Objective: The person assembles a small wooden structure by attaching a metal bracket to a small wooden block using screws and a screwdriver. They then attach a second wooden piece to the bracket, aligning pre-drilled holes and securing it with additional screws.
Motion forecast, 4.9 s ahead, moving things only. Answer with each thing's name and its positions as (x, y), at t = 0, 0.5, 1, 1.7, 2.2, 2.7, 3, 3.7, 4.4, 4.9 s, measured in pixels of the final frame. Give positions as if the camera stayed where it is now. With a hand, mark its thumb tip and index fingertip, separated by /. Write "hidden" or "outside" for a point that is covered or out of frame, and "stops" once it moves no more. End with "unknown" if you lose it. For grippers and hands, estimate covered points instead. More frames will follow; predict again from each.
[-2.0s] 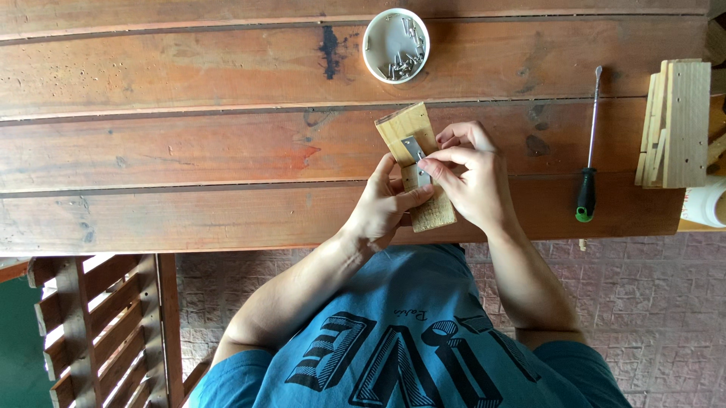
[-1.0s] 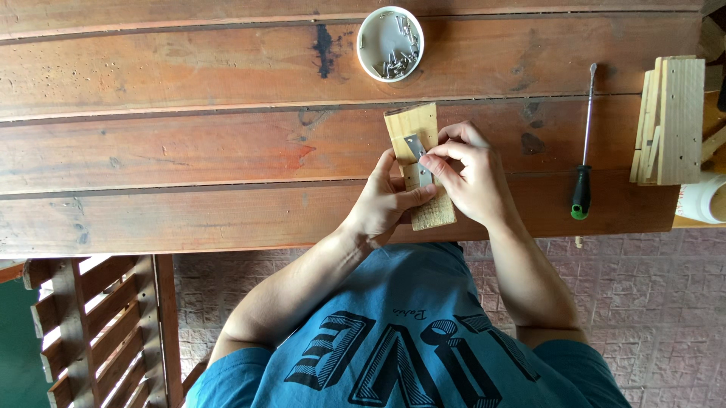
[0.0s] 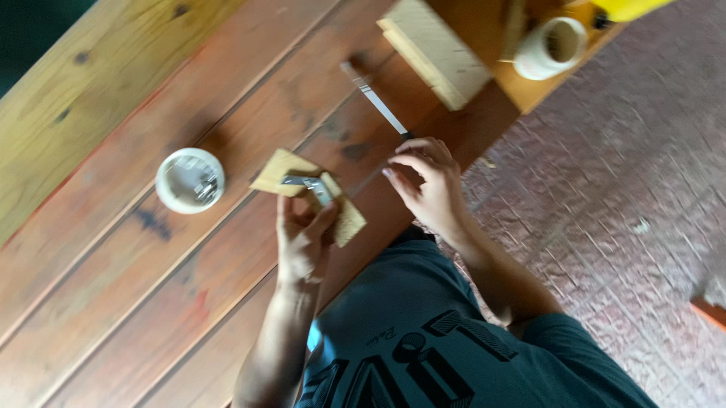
wooden pieces joined with metal bracket: (311, 190) (336, 151) (244, 219) (193, 271) (200, 257) (203, 250) (202, 250) (214, 244) (222, 242) (220, 248)
screwdriver with black and green handle: (395, 122) (397, 123) (340, 209) (285, 258) (294, 251) (291, 254) (295, 251) (291, 258) (299, 254) (298, 261)
left hand: (334, 199)/(307, 179) (358, 161)/(324, 142) (260, 217)/(226, 216) (207, 268)/(177, 267) (214, 256)/(180, 255) (217, 250)/(182, 247) (216, 250)/(179, 247) (226, 244)/(193, 240) (233, 241)/(199, 237) (237, 247)/(196, 235)
right hand: (387, 167)/(391, 163) (410, 149)/(415, 132) (363, 218)/(352, 204) (311, 267)/(292, 263) (316, 262)/(299, 256) (308, 266)/(294, 255) (312, 268)/(309, 257) (298, 278)/(297, 262) (307, 264)/(304, 258) (301, 280)/(300, 268)

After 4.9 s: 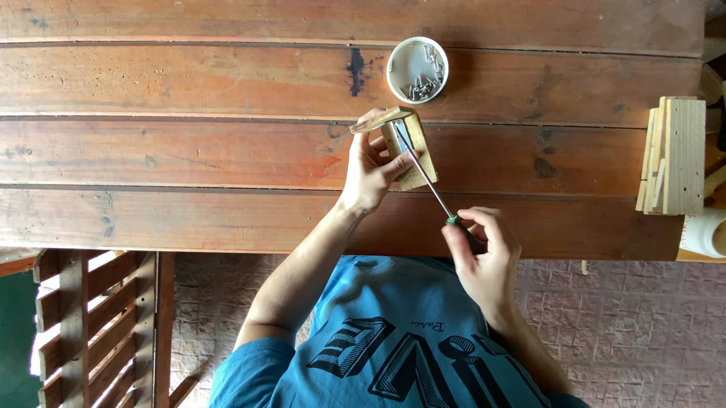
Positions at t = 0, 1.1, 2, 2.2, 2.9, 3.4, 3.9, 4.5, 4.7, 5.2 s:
wooden pieces joined with metal bracket: (400, 141) (465, 130) (549, 136) (523, 149) (338, 191) (196, 186) (139, 91) (93, 15) (99, 19) (95, 22)
screwdriver with black and green handle: (444, 206) (479, 208) (601, 183) (602, 186) (602, 186) hidden hidden hidden hidden hidden
left hand: (419, 152)/(389, 113) (477, 139)/(452, 101) (570, 152)/(553, 101) (537, 161)/(522, 117) (339, 211)/(341, 175) (200, 222)/(173, 167) (131, 114)/(127, 102) (78, 39)/(65, 27) (83, 42)/(69, 25) (76, 47)/(69, 31)
right hand: (451, 223)/(461, 214) (497, 223)/(493, 213) (607, 203)/(622, 193) (615, 198)/(650, 188) (354, 189)/(344, 170) (204, 191)/(217, 188) (161, 101)/(164, 97) (126, 36)/(126, 26) (130, 40)/(131, 29) (124, 45)/(131, 35)

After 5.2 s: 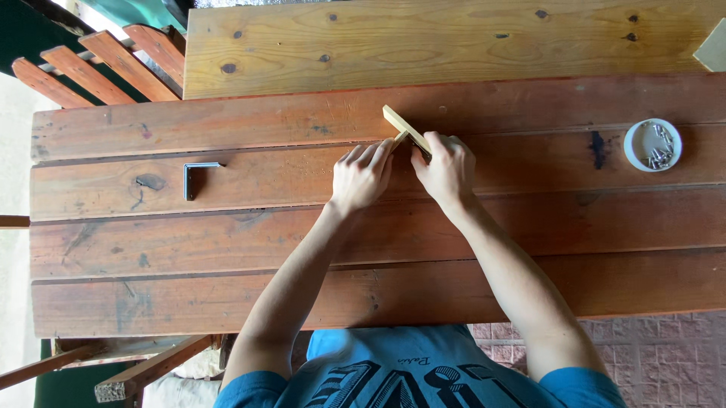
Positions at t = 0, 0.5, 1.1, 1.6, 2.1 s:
right hand: (417, 149)/(425, 141) (416, 149)/(422, 133) (416, 146)/(418, 128) (413, 150)/(417, 131) (413, 150)/(421, 125)

